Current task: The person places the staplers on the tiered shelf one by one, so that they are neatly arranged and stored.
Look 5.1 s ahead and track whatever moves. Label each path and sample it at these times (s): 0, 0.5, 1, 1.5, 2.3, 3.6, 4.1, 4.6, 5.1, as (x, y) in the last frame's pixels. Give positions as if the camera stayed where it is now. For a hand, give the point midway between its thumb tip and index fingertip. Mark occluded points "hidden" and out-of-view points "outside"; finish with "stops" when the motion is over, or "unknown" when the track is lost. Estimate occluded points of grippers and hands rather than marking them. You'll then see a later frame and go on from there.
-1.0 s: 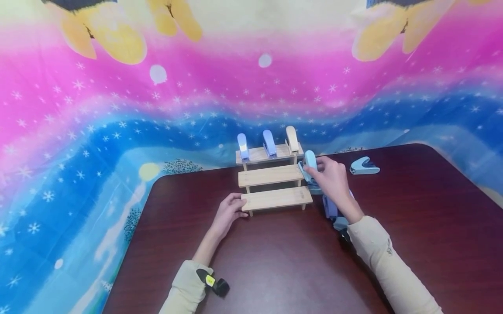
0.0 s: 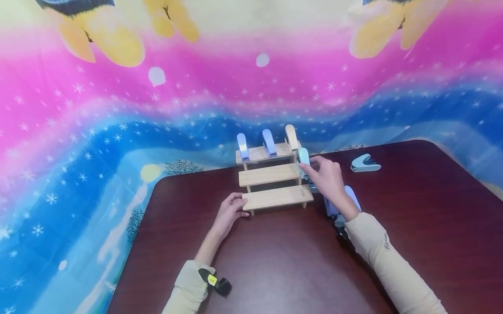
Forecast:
light blue stapler: (364, 165) (364, 165) (361, 164) (359, 163) (364, 187) (360, 155) (370, 142) (359, 145) (347, 149)
right hand: (308, 163) (324, 154) (349, 154) (363, 159) (361, 176) (362, 146) (377, 133) unknown

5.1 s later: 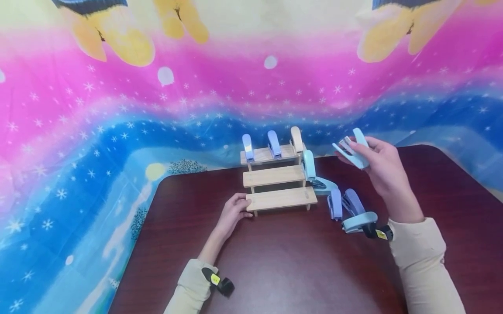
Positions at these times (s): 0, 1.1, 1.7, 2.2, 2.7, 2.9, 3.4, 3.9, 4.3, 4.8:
light blue stapler: (354, 151) (295, 168) (289, 168) stops
right hand: (353, 140) (297, 157) (289, 166) (288, 168) (289, 169) (288, 168) (287, 165) (288, 163) (297, 156) (329, 164)

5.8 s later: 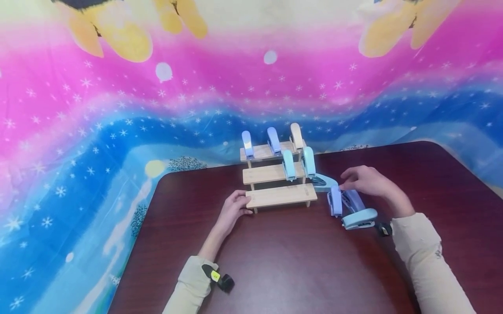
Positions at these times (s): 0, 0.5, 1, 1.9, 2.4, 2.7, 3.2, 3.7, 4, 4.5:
purple stapler: (353, 200) (353, 199) (356, 191) (351, 163) (340, 155) (328, 151) (310, 146) (281, 152) (272, 156) (268, 165)
right hand: (343, 184) (347, 194) (356, 183) (357, 151) (347, 140) (336, 136) (316, 131) (286, 136) (276, 143) (270, 153)

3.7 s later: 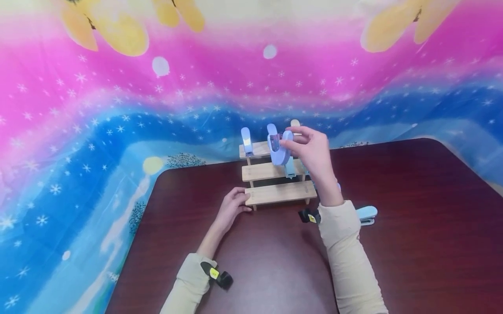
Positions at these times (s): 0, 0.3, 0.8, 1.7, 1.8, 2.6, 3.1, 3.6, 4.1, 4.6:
purple stapler: (281, 149) (271, 153) (267, 162) (263, 167) stops
right hand: (286, 133) (276, 140) (269, 150) (263, 155) (262, 156) (263, 156) (264, 156) (287, 141) (321, 137) (342, 144)

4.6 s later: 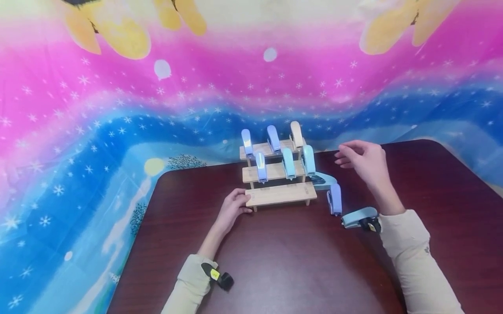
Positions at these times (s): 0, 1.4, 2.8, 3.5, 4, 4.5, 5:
purple stapler: (335, 199) (335, 199) (334, 199) (335, 197) (326, 188) (320, 190) (310, 194)
right hand: (342, 145) (338, 179) (331, 191) (334, 187) (329, 176) (323, 178) (312, 184)

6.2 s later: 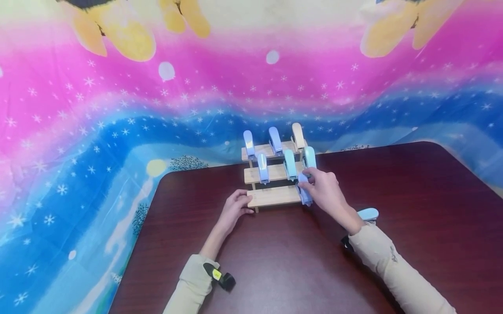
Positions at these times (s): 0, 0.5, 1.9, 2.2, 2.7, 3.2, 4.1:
light blue stapler: (322, 182) (322, 182) (323, 189) (324, 189) (331, 173) (330, 168) (337, 167)
right hand: (304, 179) (320, 166) (328, 191) (330, 192) (335, 174) (334, 165) (340, 157)

